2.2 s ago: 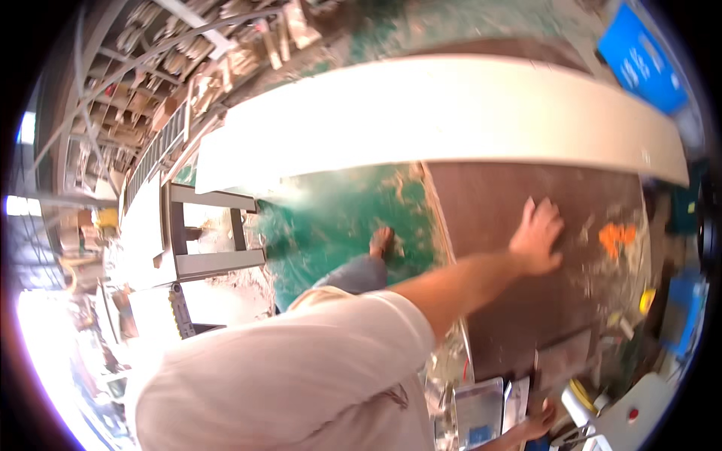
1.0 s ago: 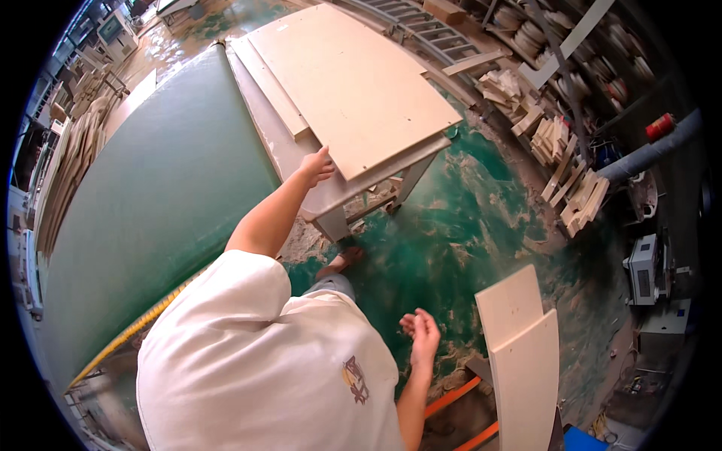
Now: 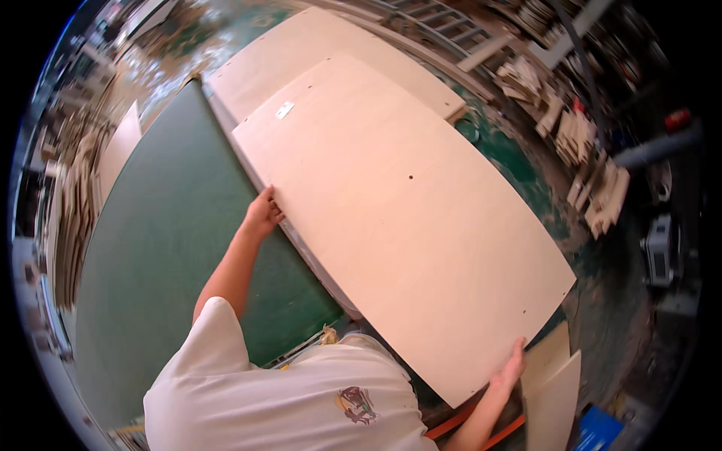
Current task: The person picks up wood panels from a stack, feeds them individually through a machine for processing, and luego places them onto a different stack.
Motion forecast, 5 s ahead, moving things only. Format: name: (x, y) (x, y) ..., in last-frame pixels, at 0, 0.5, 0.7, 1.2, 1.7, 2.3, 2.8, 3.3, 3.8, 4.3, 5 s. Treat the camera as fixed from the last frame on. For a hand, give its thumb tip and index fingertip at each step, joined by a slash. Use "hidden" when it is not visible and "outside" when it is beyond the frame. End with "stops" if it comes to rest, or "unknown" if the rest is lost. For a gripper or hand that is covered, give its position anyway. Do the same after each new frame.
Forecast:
long notched wood panel: (400, 214) (504, 429) outside outside outside outside outside outside outside outside outside
left hand: (270, 187)/(283, 191) (345, 223)/(364, 223) (403, 284)/(421, 282) (478, 400)/(475, 402) (478, 435)/(472, 429) (476, 437)/(472, 431) (474, 449)/(472, 444) outside/(471, 447) (476, 449)/(471, 440) outside/(476, 445) outside
right hand: (523, 337)/(515, 334) outside outside outside outside outside outside outside outside outside outside

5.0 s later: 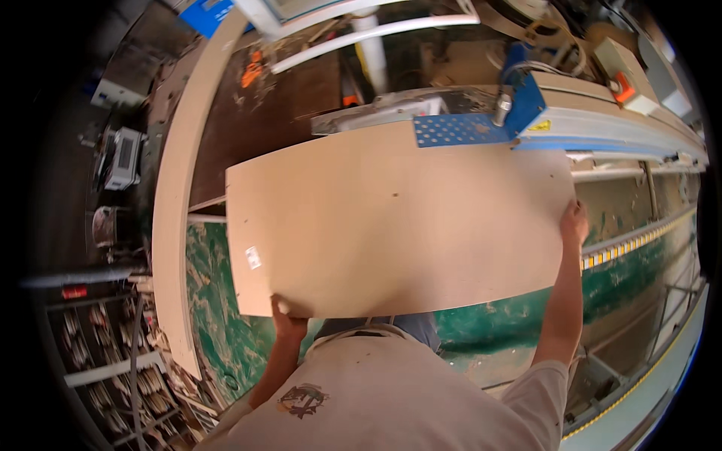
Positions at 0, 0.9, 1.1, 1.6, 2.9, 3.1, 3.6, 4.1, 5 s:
long notched wood panel: (406, 220) (452, 216) (465, 222) (511, 215) (617, 193) (617, 193) (617, 193) (617, 193) hidden
left hand: (271, 296)/(289, 288) (320, 222)/(323, 239) (341, 220)/(347, 234) (392, 218)/(398, 229) (287, 256)/(279, 243) (279, 236)/(285, 234) (196, 138)/(205, 135) (235, 137)/(221, 138) unknown
right hand: (572, 203)/(578, 197) (403, 295)/(430, 297) (382, 297)/(412, 301) (438, 297)/(457, 298) (398, 255)/(399, 246) (269, 222)/(280, 205) (322, 143)/(330, 138) (393, 95)/(396, 95) (373, 124)/(383, 130)

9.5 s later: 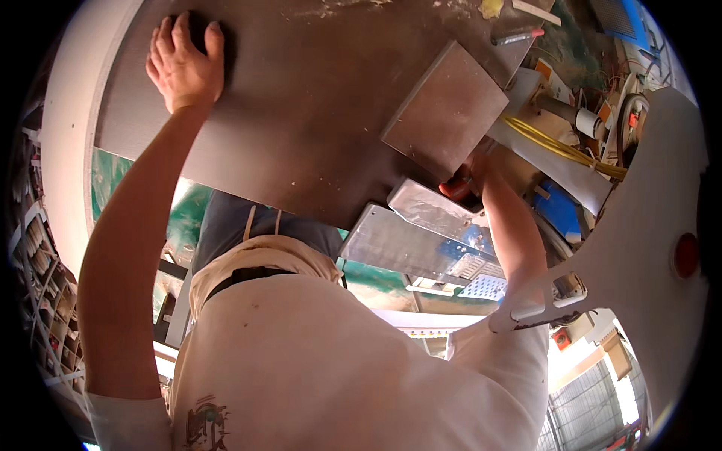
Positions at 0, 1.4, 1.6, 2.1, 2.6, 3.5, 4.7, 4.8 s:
left hand: (218, 23)/(184, 9) (140, 198)/(152, 195) (147, 240)/(155, 238) (87, 267)/(79, 269) (79, 241)/(66, 236) (171, 328)/(179, 325) (165, 347)/(174, 353) (160, 344)/(169, 349)
right hand: (432, 140)/(432, 150) (630, 350)/(651, 339) (639, 331)/(659, 327) (224, 252)/(227, 242) (164, 255)/(165, 246) (186, 352)/(188, 347) (119, 327)/(117, 324) (112, 320)/(112, 317)

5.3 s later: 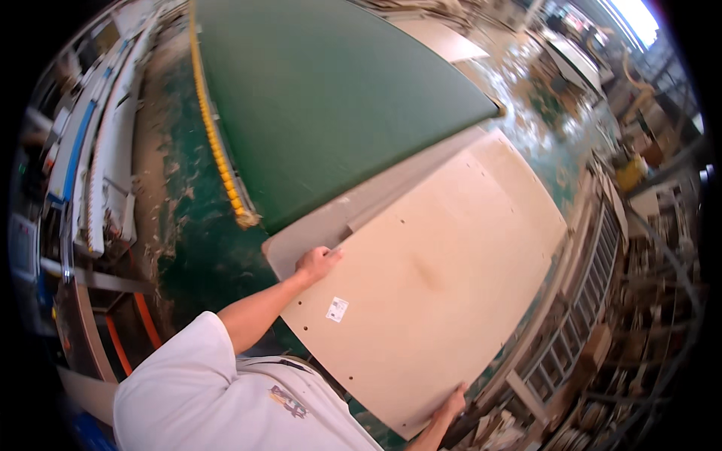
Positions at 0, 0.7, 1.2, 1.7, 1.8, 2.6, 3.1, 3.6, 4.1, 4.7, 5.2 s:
wood panel with corner label: (434, 276) (254, 138) (123, 230) (107, 235) (109, 231) (113, 216) (107, 194) (103, 171) (125, 78) stops
wood panel with center label: (384, 197) (384, 197) (384, 197) (384, 197) (384, 197) (384, 197) (384, 197) (384, 197) (384, 197) (471, 236) (476, 265)
left hand: (341, 252)/(330, 258) (148, 245)/(159, 250) (133, 316)/(137, 312) (119, 281)/(129, 281) (119, 272)/(129, 272) (114, 245)/(122, 245) (117, 221)/(124, 220) (111, 199)/(118, 197) (180, 205)/(182, 203) (325, 223)/(328, 219) (364, 234)/(356, 210)
right hand: (464, 383)/(453, 384) (367, 161)/(389, 158) (146, 150)/(156, 154) (117, 167)/(128, 164) (119, 162)/(130, 161) (118, 153)/(130, 151) (116, 129)/(120, 128) (173, 113)/(175, 116) (240, 179)/(245, 185) (475, 345)/(484, 356) (462, 360)/(446, 370)

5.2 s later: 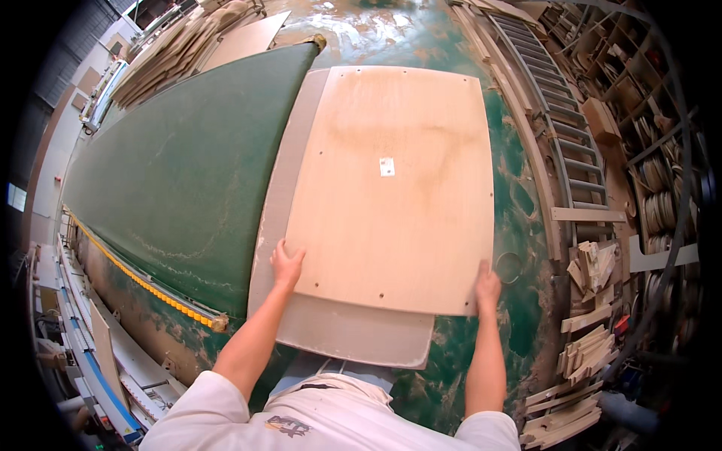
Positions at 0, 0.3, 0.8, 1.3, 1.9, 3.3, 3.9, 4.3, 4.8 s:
wood panel with center label: (395, 183) (409, 228) (435, 261) (419, 295) (133, 312) (147, 429) (143, 431) (140, 428) (126, 411)
left hand: (303, 249)/(281, 239) (306, 261)/(306, 261) (382, 209)/(356, 209) (361, 217)/(340, 220) (172, 376)/(183, 370) (209, 436)/(218, 428) outside outside outside/(195, 449)
right hand: (484, 259)/(484, 276) (492, 319)/(482, 327) (457, 328)/(443, 332) (471, 346)/(455, 345) (283, 220)/(297, 225) (134, 362)/(137, 356) (136, 357)/(132, 346) (135, 353)/(131, 342) (125, 342)/(123, 332)

